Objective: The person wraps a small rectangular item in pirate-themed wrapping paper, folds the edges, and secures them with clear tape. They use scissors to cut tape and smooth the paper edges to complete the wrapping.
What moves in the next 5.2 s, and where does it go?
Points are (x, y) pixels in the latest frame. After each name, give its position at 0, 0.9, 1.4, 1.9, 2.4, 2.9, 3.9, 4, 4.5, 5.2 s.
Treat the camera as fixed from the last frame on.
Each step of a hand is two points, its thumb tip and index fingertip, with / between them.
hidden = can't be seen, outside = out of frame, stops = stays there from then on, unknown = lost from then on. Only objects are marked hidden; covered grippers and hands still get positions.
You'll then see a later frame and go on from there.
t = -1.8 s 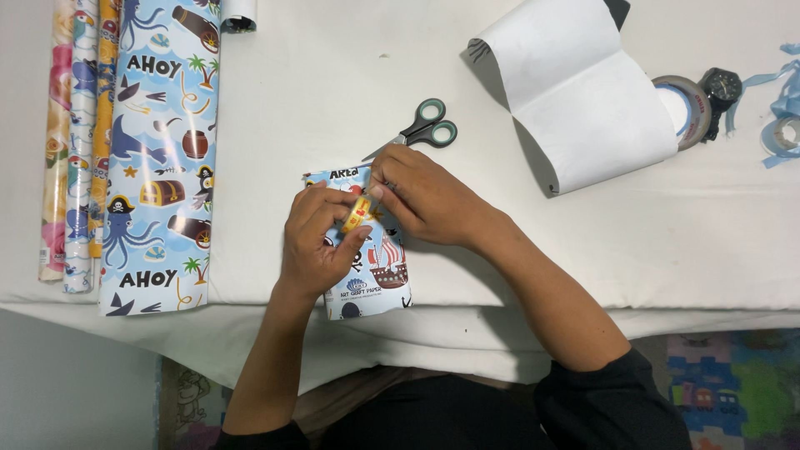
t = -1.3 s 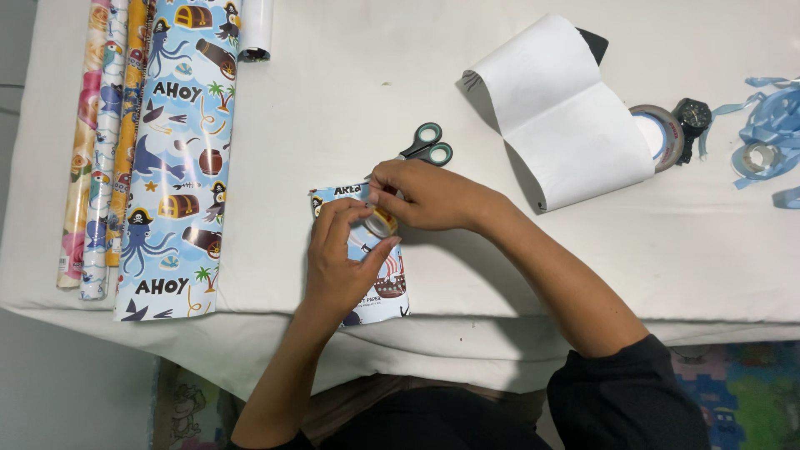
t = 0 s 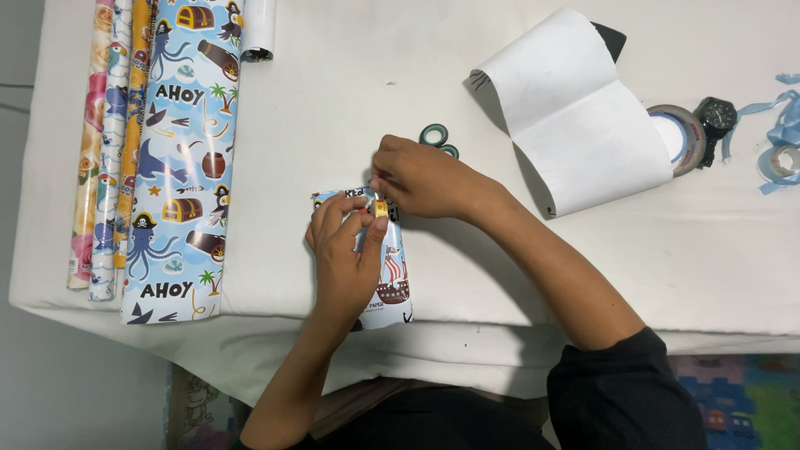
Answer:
pirate-paper wrapped package: (362, 257) (362, 257) (362, 257) (362, 257) (368, 262) (348, 264) (321, 260) stops
small yellow-cored clear tape roll: (380, 210) (375, 207) (375, 203) (375, 203) (379, 204) (371, 217) (351, 218) (350, 217) (351, 219) (345, 225)
left hand: (384, 220)/(378, 224) (383, 221)/(374, 224) (383, 214)/(374, 219) (380, 210)/(375, 219) (386, 215)/(376, 220) (377, 237)/(360, 229) (353, 234)/(344, 222) stops
right hand: (372, 186)/(381, 183) (383, 178)/(388, 181) (380, 178)/(384, 183) (379, 186)/(389, 187) (378, 191)/(389, 184) (379, 178)/(381, 178) (370, 207)/(367, 209) (369, 210)/(367, 208) (368, 213)/(362, 210) (370, 217)/(365, 209)

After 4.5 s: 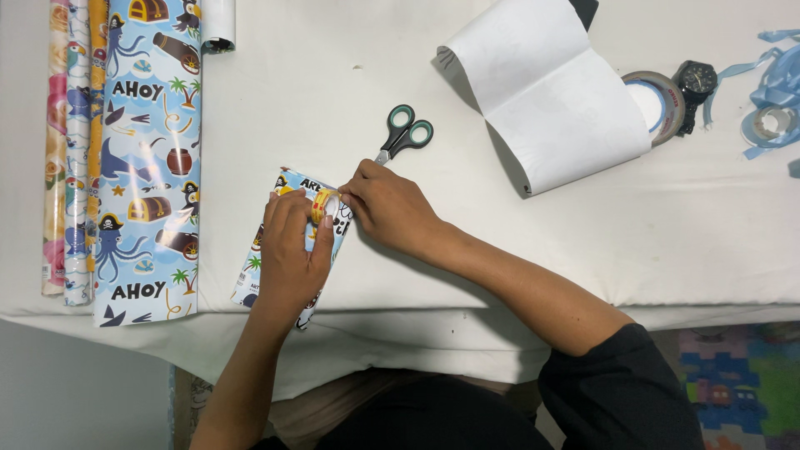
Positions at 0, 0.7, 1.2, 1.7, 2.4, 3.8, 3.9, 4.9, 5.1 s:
pirate-paper wrapped package: (294, 247) (294, 247) (294, 247) (294, 247) (294, 247) (294, 247) (294, 247) (272, 217) (270, 218)
small yellow-cored clear tape roll: (325, 206) (321, 212) (319, 219) (319, 218) (320, 216) (321, 219) (320, 218) (300, 204) (301, 203)
black and green scissors: (396, 140) (396, 140) (396, 140) (396, 140) (396, 140) (396, 140) (398, 143) (354, 189) (350, 189)
left hand: (328, 220)/(317, 206) (328, 226)/(315, 209) (324, 227)/(313, 213) (327, 219)/(316, 213) (329, 220)/(315, 212) (330, 221)/(312, 205) (329, 220)/(312, 206) (304, 211)/(284, 194) (303, 213)/(288, 192)
right hand: (343, 200)/(340, 197) (345, 203)/(340, 196) (348, 206)/(341, 200) (352, 213)/(339, 204) (360, 217)/(339, 200) (385, 176)/(360, 159) (426, 149)/(398, 136) (375, 205)/(364, 211) (363, 197)/(345, 191)

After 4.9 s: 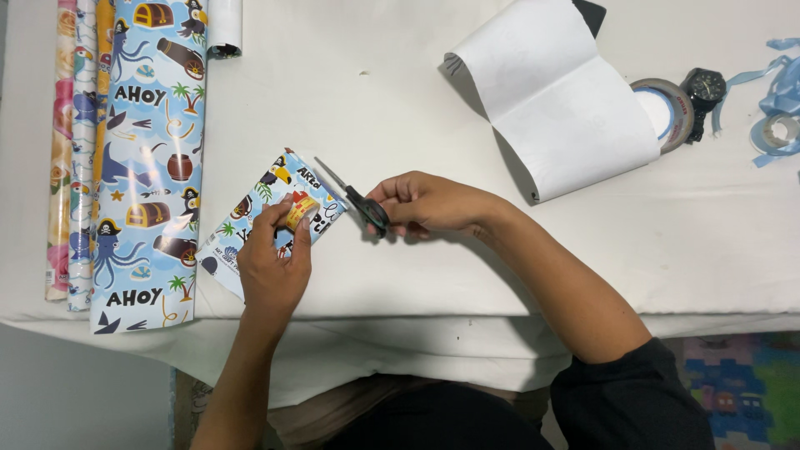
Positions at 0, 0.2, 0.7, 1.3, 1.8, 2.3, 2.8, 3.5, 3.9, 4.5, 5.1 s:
pirate-paper wrapped package: (274, 228) (272, 228) (278, 222) (278, 222) (277, 214) (277, 214) (277, 214) (276, 215) (301, 217) stops
small yellow-cored clear tape roll: (302, 214) (303, 213) (307, 215) (308, 215) (305, 214) (286, 204) (290, 200) (295, 204) (305, 197) (261, 154) (236, 204)
black and green scissors: (356, 200) (352, 201) (366, 240) (355, 246) (355, 245) (419, 144) (405, 160) stops
left hand: (306, 220)/(287, 204) (306, 222)/(290, 202) (306, 224)/(294, 206) (309, 224)/(296, 208) (302, 222)/(296, 211) (284, 207)/(274, 200) (294, 202)/(285, 198) (298, 203)/(291, 200) (307, 198)/(305, 190) (274, 155)/(262, 135) (310, 210)/(315, 175)
right hand: (378, 215)/(367, 220) (366, 207)/(348, 201) (366, 229)/(360, 268) (354, 239)/(346, 274) (341, 260)/(361, 278) (442, 156)/(451, 145) (362, 197)/(339, 167) (332, 278)/(322, 210) (355, 216)/(350, 172) (346, 203)/(347, 185) (356, 200)/(351, 184)

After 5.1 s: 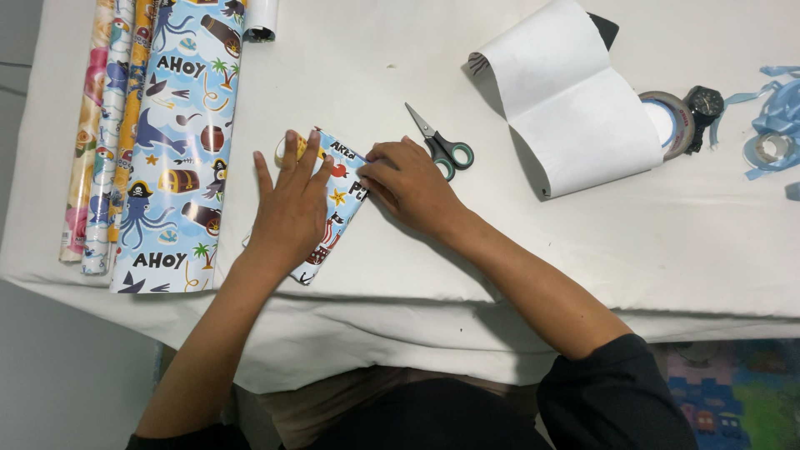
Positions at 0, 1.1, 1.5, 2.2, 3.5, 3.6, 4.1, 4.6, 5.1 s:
pirate-paper wrapped package: (312, 205) (334, 204) (334, 177) (331, 168) (334, 160) (334, 161) (319, 157) (315, 155) (349, 173)
left hand: (320, 195)/(329, 161) (317, 162)/(306, 135) (342, 232)/(343, 193) (348, 250)/(355, 225) (359, 231)/(372, 216) (360, 232)/(369, 217) (323, 221)/(332, 213) (322, 210)/(320, 210) (321, 208)/(304, 210)
right hand: (368, 188)/(366, 172) (355, 266)/(342, 238) (383, 213)/(362, 202) (383, 203)/(367, 190) (400, 187)/(396, 176) (398, 190)/(394, 175) (393, 177)/(385, 167) (378, 173)/(376, 164) (381, 201)/(398, 171)

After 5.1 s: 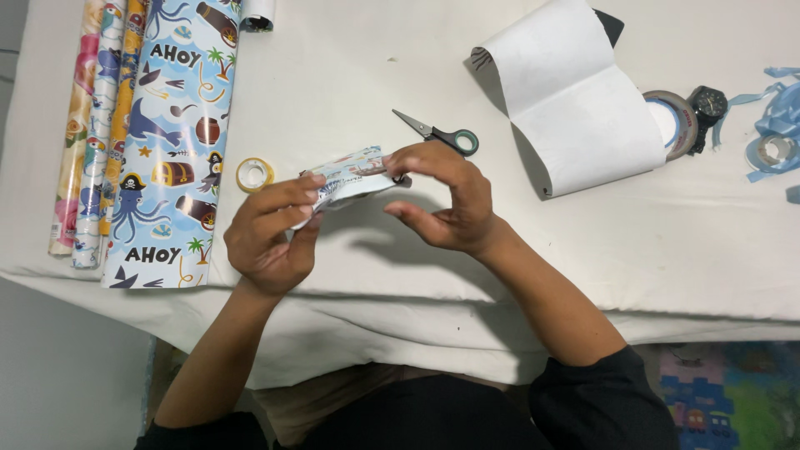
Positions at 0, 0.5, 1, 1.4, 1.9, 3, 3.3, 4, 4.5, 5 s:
pirate-paper wrapped package: (351, 175) (358, 179) (367, 184) (370, 194) (363, 127) (373, 139) stops
left hand: (322, 210)/(304, 213) (266, 117)/(270, 121) (330, 140)/(323, 148) (327, 141)/(329, 140) (318, 161)/(317, 153) (351, 206)/(357, 194) (344, 205)/(353, 192) (338, 209)/(346, 200) stops
right hand: (385, 204)/(402, 173) (389, 122)/(390, 124) (374, 137)/(380, 124) (372, 142)/(377, 144) (379, 155)/(368, 143) (393, 205)/(382, 193) (412, 206)/(405, 194) (418, 213)/(409, 198) (420, 215)/(407, 199) (410, 214)/(399, 198)

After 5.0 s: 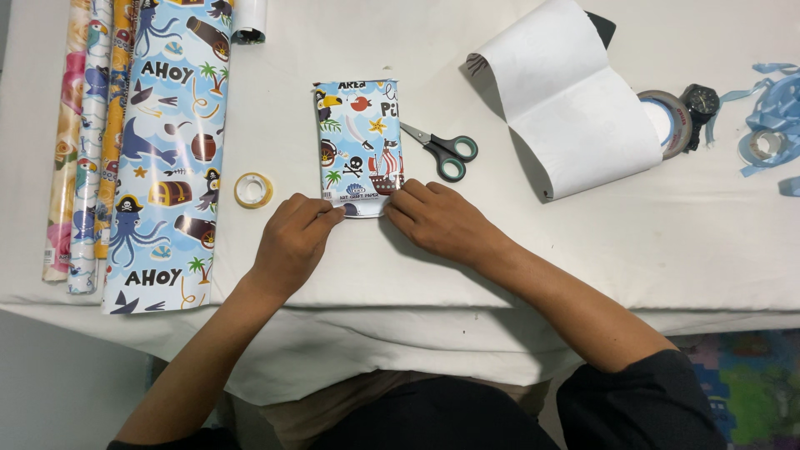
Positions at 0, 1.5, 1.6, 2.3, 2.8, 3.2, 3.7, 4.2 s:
right hand: (405, 222)/(393, 206) (375, 224)/(364, 210) (374, 221)/(367, 209) (367, 217)/(361, 209) (367, 213)/(356, 206) (366, 217)/(357, 211) (358, 211)/(361, 202) (357, 212)/(361, 201)

